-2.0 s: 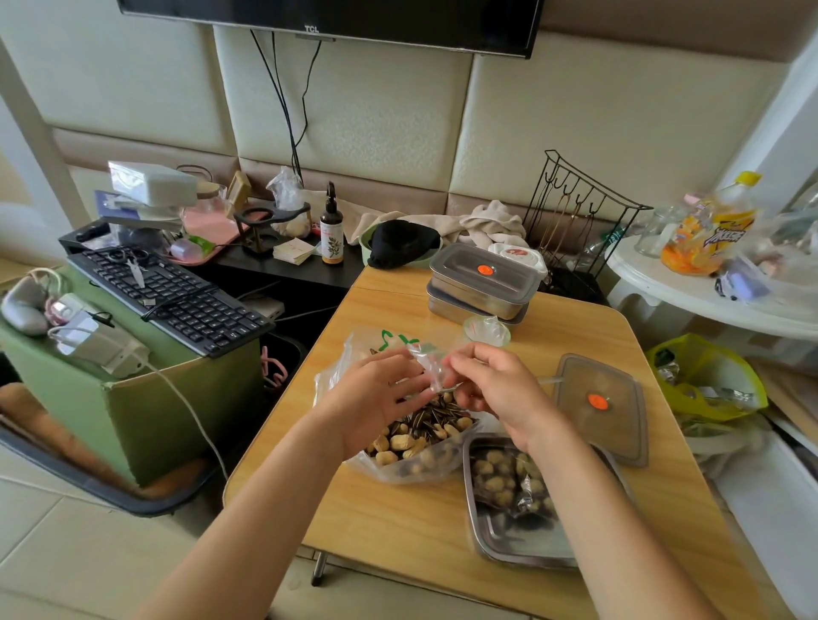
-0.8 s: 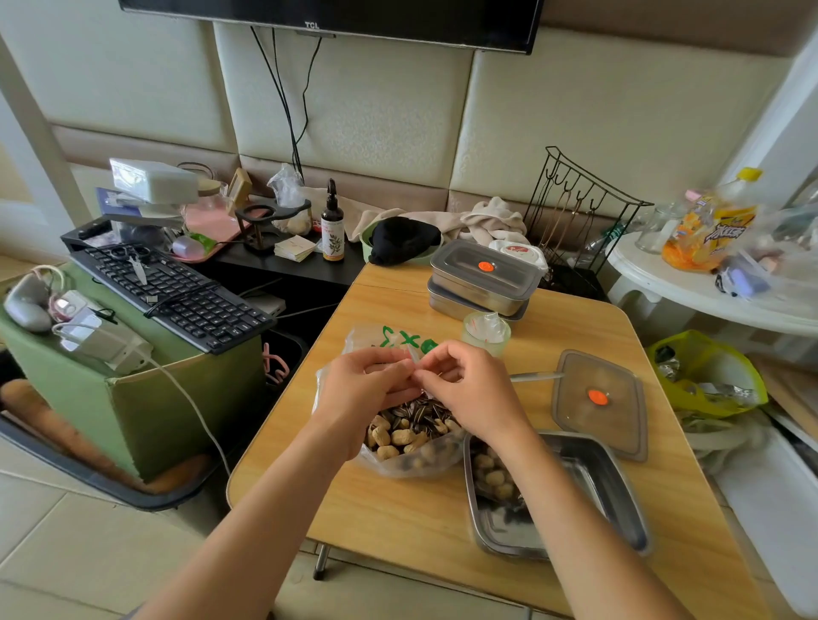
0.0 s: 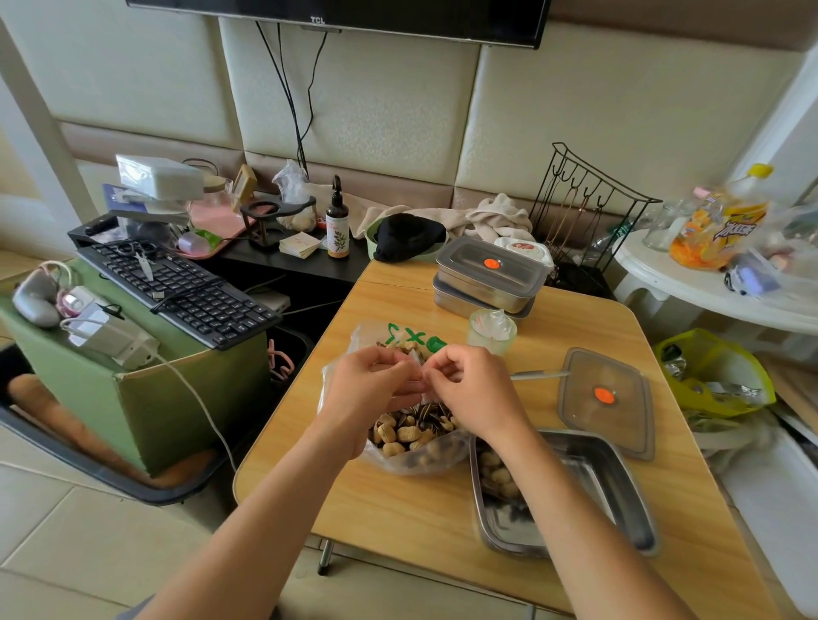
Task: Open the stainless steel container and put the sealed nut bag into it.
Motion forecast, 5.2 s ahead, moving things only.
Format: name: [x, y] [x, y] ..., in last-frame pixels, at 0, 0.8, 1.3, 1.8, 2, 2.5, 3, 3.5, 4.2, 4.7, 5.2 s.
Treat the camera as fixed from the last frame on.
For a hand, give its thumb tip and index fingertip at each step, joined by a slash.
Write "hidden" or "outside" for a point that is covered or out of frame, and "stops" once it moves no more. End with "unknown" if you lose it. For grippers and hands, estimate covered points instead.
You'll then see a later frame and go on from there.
small clear zip bag: [421, 377] [412, 368] [407, 362] [420, 372] [418, 375] [413, 375] [410, 381] [380, 363] [353, 369] [350, 351] [345, 352]
long-handled metal spoon: [518, 376] [518, 376] [518, 376] [518, 376] [518, 376] [518, 376] [518, 376] [518, 376] [498, 356] [442, 348] [424, 354]
left hand: [416, 370]/[412, 369] [412, 373]/[400, 365] [410, 356]/[403, 365] [448, 394]/[426, 328] [441, 397]/[417, 350] [436, 380]/[418, 353] [438, 404]/[413, 379] [405, 359]/[378, 344] [376, 360]/[366, 366] [379, 338]/[373, 342] [370, 337]/[365, 341]
right hand: [427, 370]/[424, 374] [416, 361]/[423, 369] [413, 357]/[418, 363] [438, 369]/[436, 368] [429, 365]/[432, 368] [421, 349]/[418, 363] [424, 359]/[413, 363] [562, 347]/[564, 340] [509, 317]/[496, 335] [456, 321]/[448, 326] [436, 325]/[429, 333]

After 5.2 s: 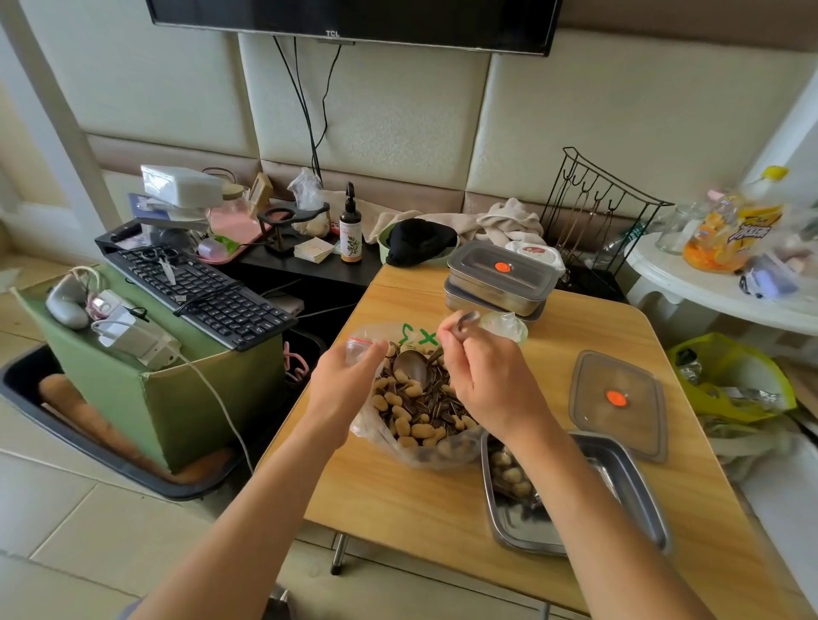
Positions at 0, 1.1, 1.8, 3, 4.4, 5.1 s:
small clear zip bag: [359, 353] [412, 371] [431, 367] [433, 371] [425, 348] [388, 347]
long-handled metal spoon: [440, 346] [529, 340] [525, 329] [510, 333] [525, 304] [510, 363]
left hand: [384, 338]/[379, 342] [438, 386]/[405, 352] [459, 378]/[418, 370] [464, 381]/[424, 362] [461, 347]/[433, 341] [418, 341]/[396, 338]
right hand: [448, 326]/[441, 334] [560, 321]/[538, 330] [518, 301]/[503, 319] [502, 297]/[498, 310] [530, 292]/[518, 296] [517, 304]/[513, 328]

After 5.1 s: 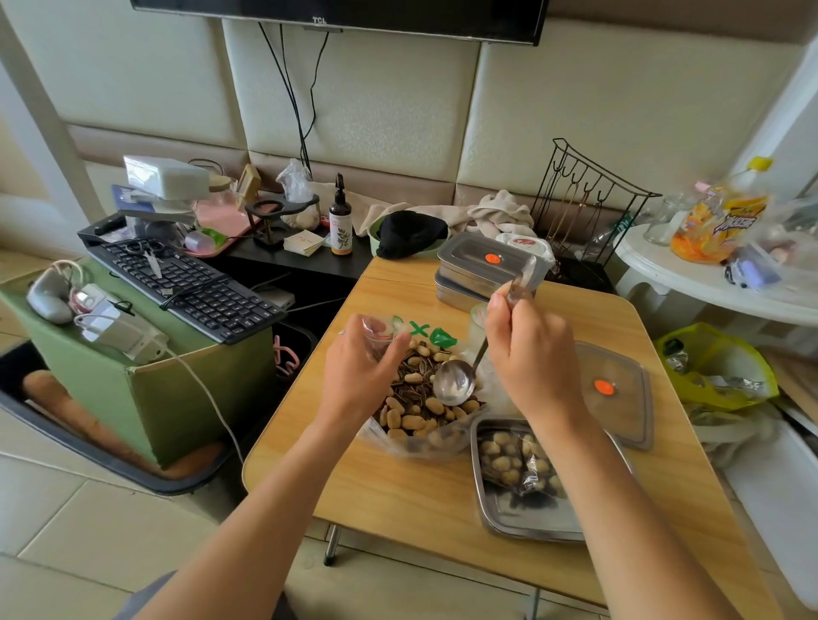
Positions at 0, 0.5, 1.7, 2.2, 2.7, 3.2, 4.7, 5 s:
small clear zip bag: [377, 339] [354, 343] [378, 345] [385, 349] [394, 352] [415, 349] [368, 340] [375, 343]
long-handled metal spoon: [486, 343] [498, 342] [479, 342] [469, 344] [532, 338] [487, 306] [433, 343] [473, 343]
left hand: [407, 332]/[386, 330] [383, 328]/[370, 332] [400, 331]/[379, 337] [406, 344]/[383, 339] [406, 351]/[385, 342] [443, 353]/[412, 348] [394, 327]/[369, 336] [399, 341]/[374, 335]
right hand: [504, 293]/[501, 318] [537, 285]/[519, 323] [489, 301]/[487, 318] [484, 310]/[476, 327] [574, 312]/[550, 326] [505, 283]/[492, 301] [426, 316]/[433, 329] [493, 307]/[481, 324]

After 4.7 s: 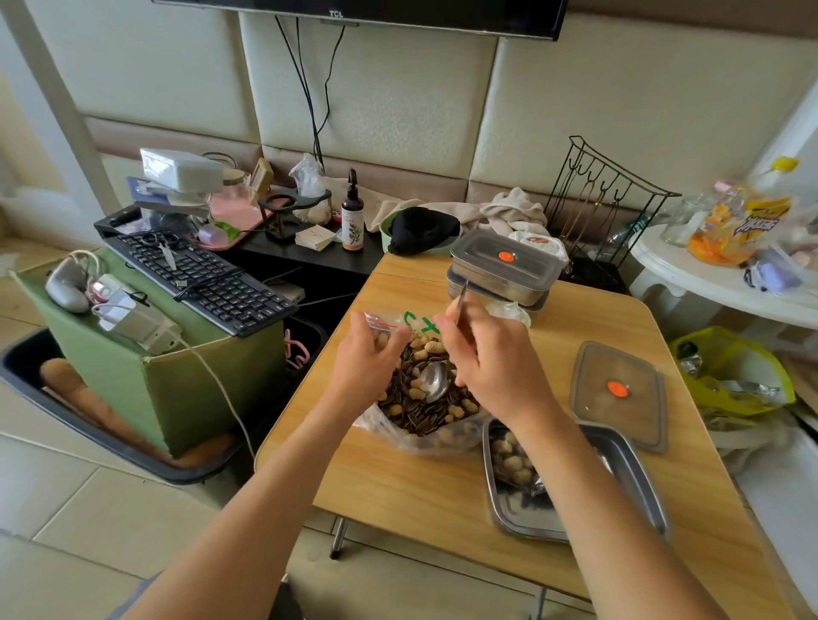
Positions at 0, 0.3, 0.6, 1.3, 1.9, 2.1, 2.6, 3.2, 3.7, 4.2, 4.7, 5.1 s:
small clear zip bag: [381, 336] [388, 339] [392, 340] [427, 351] [423, 349] [422, 350] [387, 325] [375, 325] [369, 328] [389, 337] stops
long-handled metal spoon: [449, 340] [487, 341] [504, 353] [485, 311] [486, 306] [487, 305] [517, 346] [462, 325] [456, 331] [496, 343] [450, 335] [462, 333]
left hand: [407, 324]/[382, 332] [412, 338]/[387, 331] [412, 340]/[393, 333] [453, 352]/[429, 345] [450, 343]/[428, 331] [448, 344]/[427, 333] [403, 316]/[400, 324] [383, 317]/[384, 325] [378, 317]/[376, 323] [400, 331]/[386, 328] [402, 332]/[386, 329] [400, 332]/[384, 334]
right hand: [442, 312]/[448, 326] [509, 306]/[496, 322] [546, 322]/[524, 339] [511, 292]/[496, 306] [519, 292]/[508, 308] [520, 291]/[504, 296] [547, 297]/[530, 328] [467, 311]/[465, 318] [467, 306]/[460, 320] [531, 325]/[511, 334] [462, 321]/[454, 330] [476, 313]/[466, 324]

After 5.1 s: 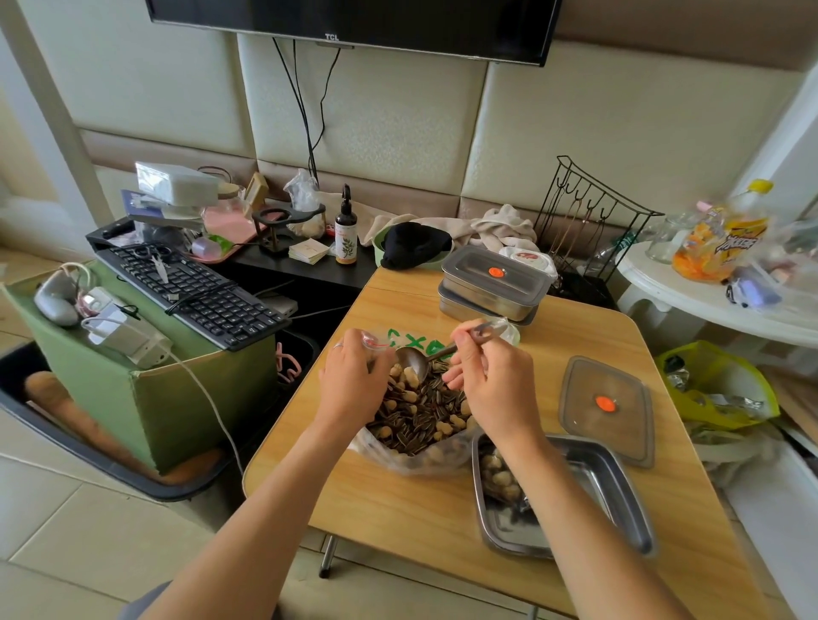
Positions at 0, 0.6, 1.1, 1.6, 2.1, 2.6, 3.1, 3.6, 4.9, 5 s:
small clear zip bag: [374, 350] [372, 350] [404, 365] [418, 364] [415, 364] [415, 364] [409, 356] [417, 378] [418, 366] [416, 365]
long-handled metal spoon: [451, 349] [477, 361] [527, 339] [483, 319] [499, 319] [495, 315] [532, 353] [507, 376] [494, 382] [491, 383]
left hand: [391, 347]/[375, 349] [387, 344]/[372, 347] [417, 373]/[400, 355] [440, 372]/[413, 354] [436, 367]/[413, 352] [436, 369]/[414, 354] [426, 354]/[414, 350] [431, 386]/[410, 363] [444, 376]/[425, 354] [440, 372]/[414, 350]
right hand: [466, 329]/[455, 340] [513, 340]/[488, 359] [572, 315]/[545, 331] [493, 310]/[485, 317] [527, 301]/[509, 322] [527, 303]/[504, 314] [573, 323]/[544, 341] [532, 351]/[521, 380] [520, 375]/[510, 392] [517, 370]/[508, 399]

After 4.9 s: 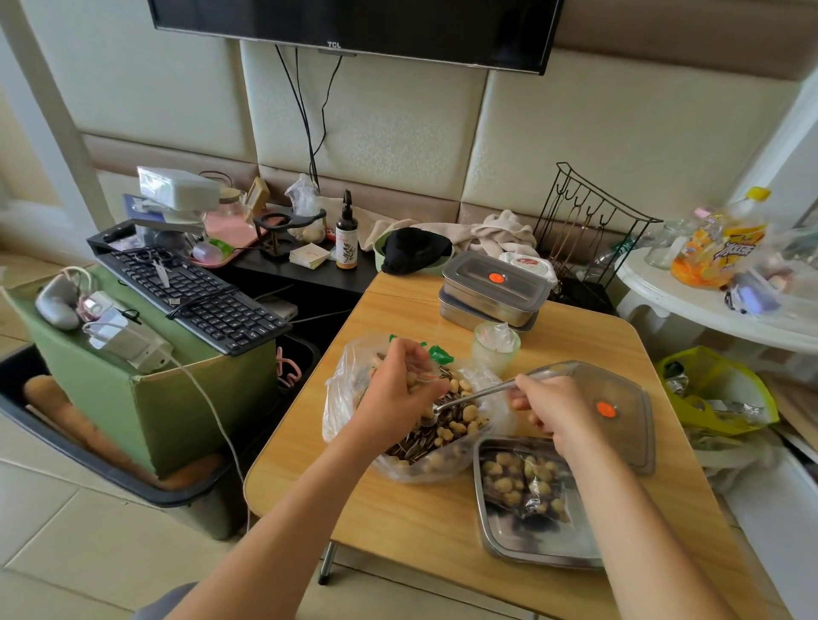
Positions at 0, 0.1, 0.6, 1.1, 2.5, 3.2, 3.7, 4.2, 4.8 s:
small clear zip bag: [419, 372] [417, 370] [422, 382] [426, 393] [429, 382] stops
long-handled metal spoon: [496, 389] [493, 389] [538, 378] stops
left hand: [445, 382]/[426, 359] [441, 377]/[415, 356] [440, 385]/[418, 344] [441, 391]/[403, 349] [439, 369]/[437, 364] [434, 355]/[438, 361] [443, 356]/[443, 362] stops
right hand: [520, 380]/[511, 398] [517, 375]/[509, 405] [439, 381]/[430, 380] [452, 386]/[445, 398] [462, 355]/[452, 355] [450, 356]/[445, 362] stops

